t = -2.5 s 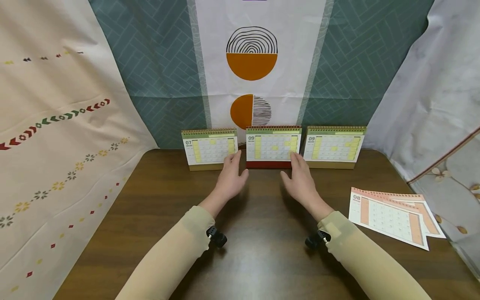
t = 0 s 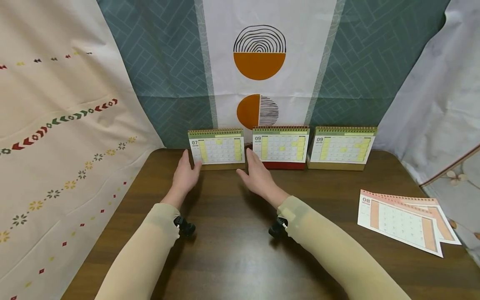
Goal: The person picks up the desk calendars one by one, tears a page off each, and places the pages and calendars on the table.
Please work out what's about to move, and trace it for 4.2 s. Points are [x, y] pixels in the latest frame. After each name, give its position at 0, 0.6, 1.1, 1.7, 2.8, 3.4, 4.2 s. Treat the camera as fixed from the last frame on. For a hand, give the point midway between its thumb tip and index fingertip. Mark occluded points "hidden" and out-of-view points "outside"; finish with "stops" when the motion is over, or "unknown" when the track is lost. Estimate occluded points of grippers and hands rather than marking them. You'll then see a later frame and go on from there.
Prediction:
green desk calendar with tan base: [217, 149] [217, 149] [216, 152] [215, 157] [222, 161] [241, 165] [270, 161]
green and yellow July calendar page: [217, 149] [217, 149] [216, 152] [215, 156] [223, 159] [241, 161] [270, 157]
left hand: [189, 155] [193, 157] [193, 161] [191, 169] [197, 173] [214, 174] [243, 168]
right hand: [240, 159] [238, 158] [238, 161] [238, 164] [249, 165] [269, 171] [299, 171]

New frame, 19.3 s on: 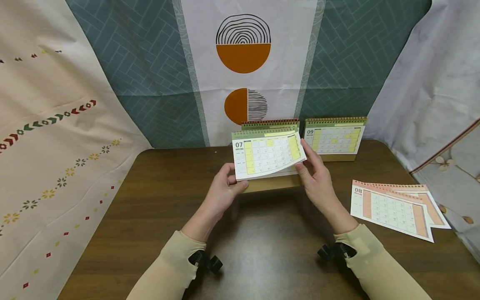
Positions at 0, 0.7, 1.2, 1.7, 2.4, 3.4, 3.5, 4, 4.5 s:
green desk calendar with tan base: [267, 161] [269, 162] [272, 166] [272, 168] [272, 170] stops
right hand: [297, 152] [292, 161] [279, 169] [278, 170] [273, 174] [255, 176] [254, 176] [259, 171] [284, 160]

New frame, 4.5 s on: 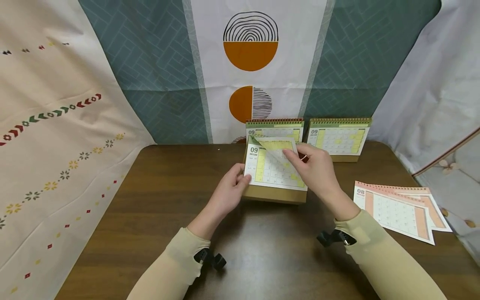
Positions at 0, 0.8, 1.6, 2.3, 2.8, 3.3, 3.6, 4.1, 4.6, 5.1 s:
green desk calendar with tan base: [277, 171] [279, 171] [276, 174] [273, 170] [259, 165] stops
green and yellow July calendar page: [280, 148] [293, 141] [316, 133] [339, 123] [374, 136] [384, 151] [389, 160] [382, 166] [375, 190] [383, 203]
left hand: [250, 174] [250, 174] [245, 177] [241, 173] [227, 171] stops
right hand: [289, 159] [300, 134] [321, 109] [354, 102] [392, 112] [394, 134] [399, 150] [390, 165] [380, 194] [366, 214]

